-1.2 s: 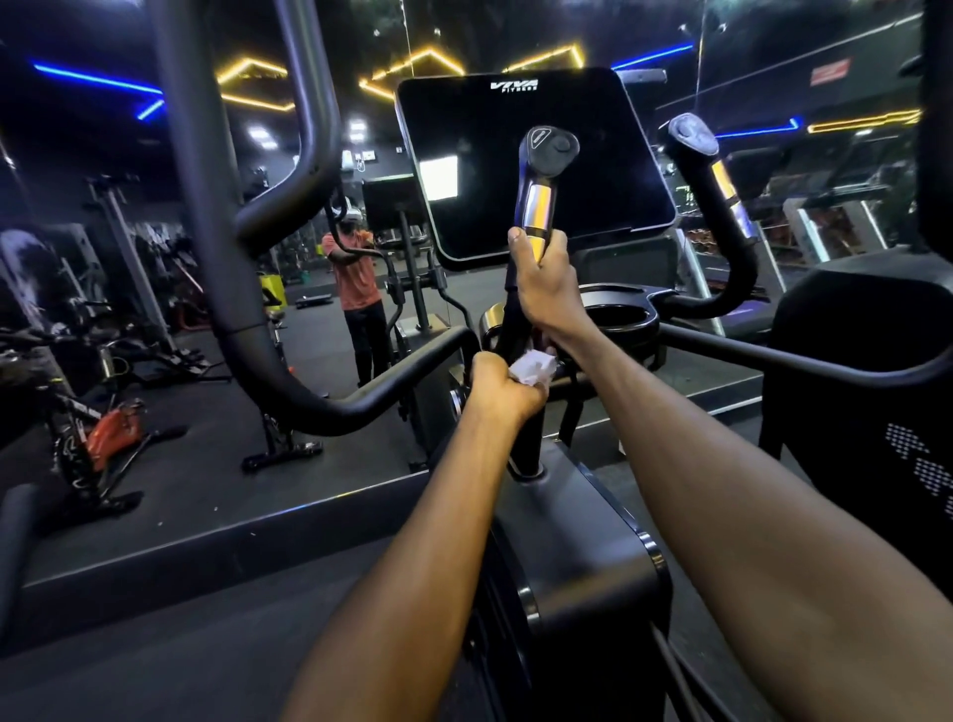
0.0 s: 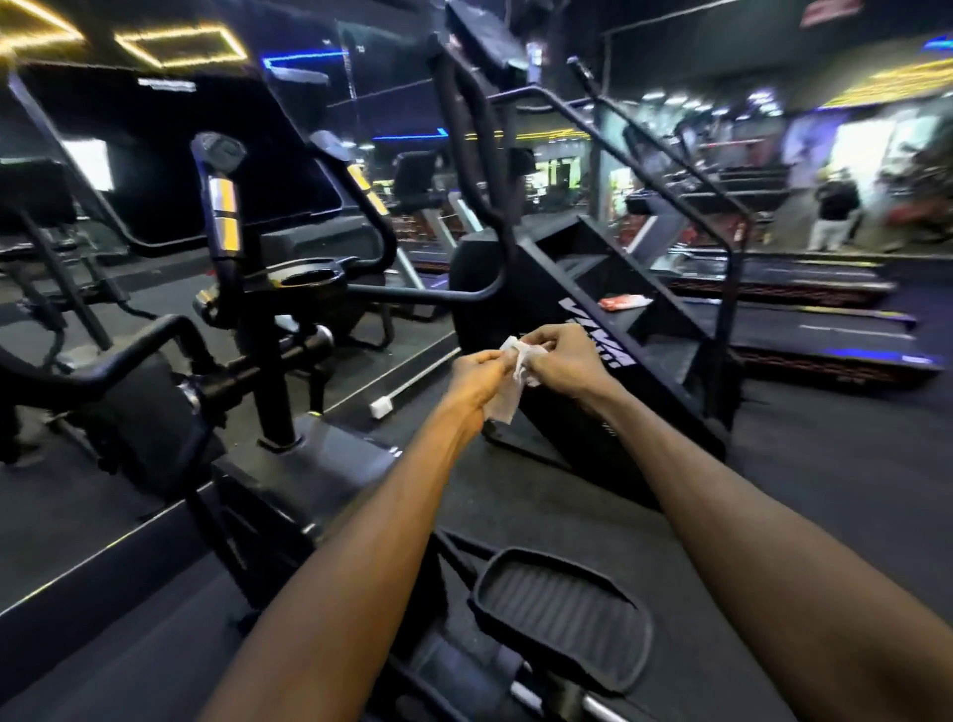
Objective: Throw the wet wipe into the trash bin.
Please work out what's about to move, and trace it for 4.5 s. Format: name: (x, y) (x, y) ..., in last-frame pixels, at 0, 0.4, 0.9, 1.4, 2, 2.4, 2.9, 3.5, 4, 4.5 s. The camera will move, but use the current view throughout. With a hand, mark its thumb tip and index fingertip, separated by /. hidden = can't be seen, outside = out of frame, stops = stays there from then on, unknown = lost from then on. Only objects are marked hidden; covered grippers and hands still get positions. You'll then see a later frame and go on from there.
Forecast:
white wet wipe: (511, 375) (839, 446) outside hidden hidden hidden hidden hidden hidden hidden
left hand: (527, 360)/(529, 363) (868, 434)/(872, 444) outside unknown
right hand: (519, 360)/(525, 358) (876, 417)/(873, 411) outside unknown

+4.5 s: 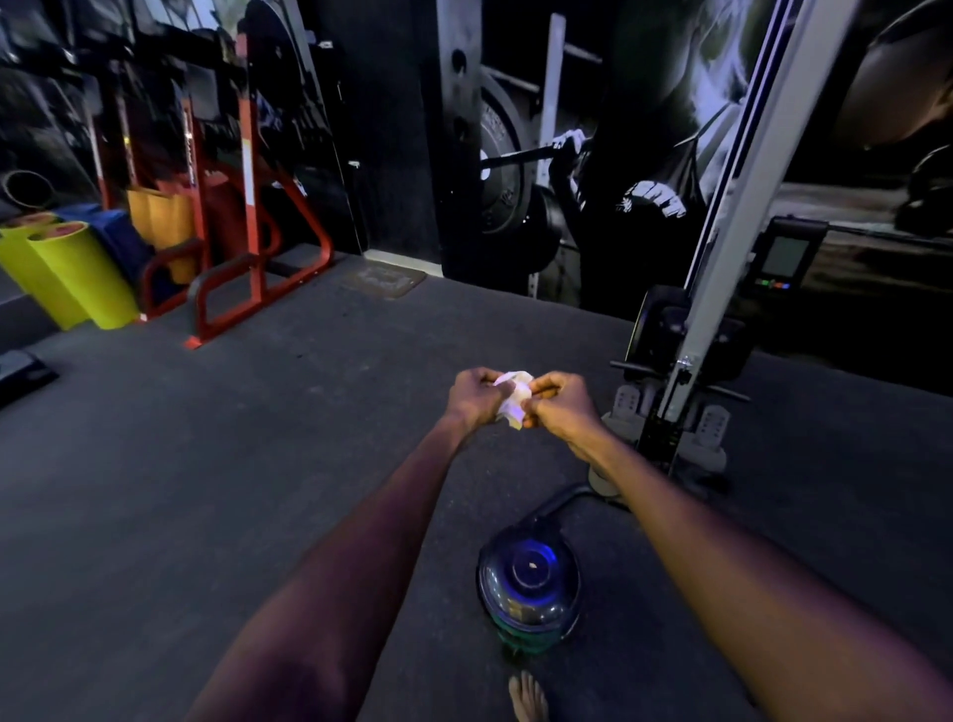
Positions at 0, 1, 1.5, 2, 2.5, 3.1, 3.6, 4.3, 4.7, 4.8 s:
white wet wipe: (515, 397) (513, 390) (507, 420) (500, 432) (489, 450) (495, 455) (516, 428) (512, 435) stops
left hand: (514, 385)/(508, 386) (513, 383)/(512, 381) (498, 418)/(504, 412) (494, 428)/(496, 424) (484, 442)/(486, 439) (493, 448)/(493, 445) (512, 425)/(516, 424) (514, 434)/(516, 433) stops
right hand: (528, 411)/(529, 399) (525, 402)/(526, 392) (517, 430)/(517, 419) (506, 437)/(506, 430) (490, 456)/(494, 447) (499, 459)/(501, 449) (516, 430)/(520, 420) (506, 437)/(514, 428) (503, 439)/(508, 432) (503, 446)/(508, 437)

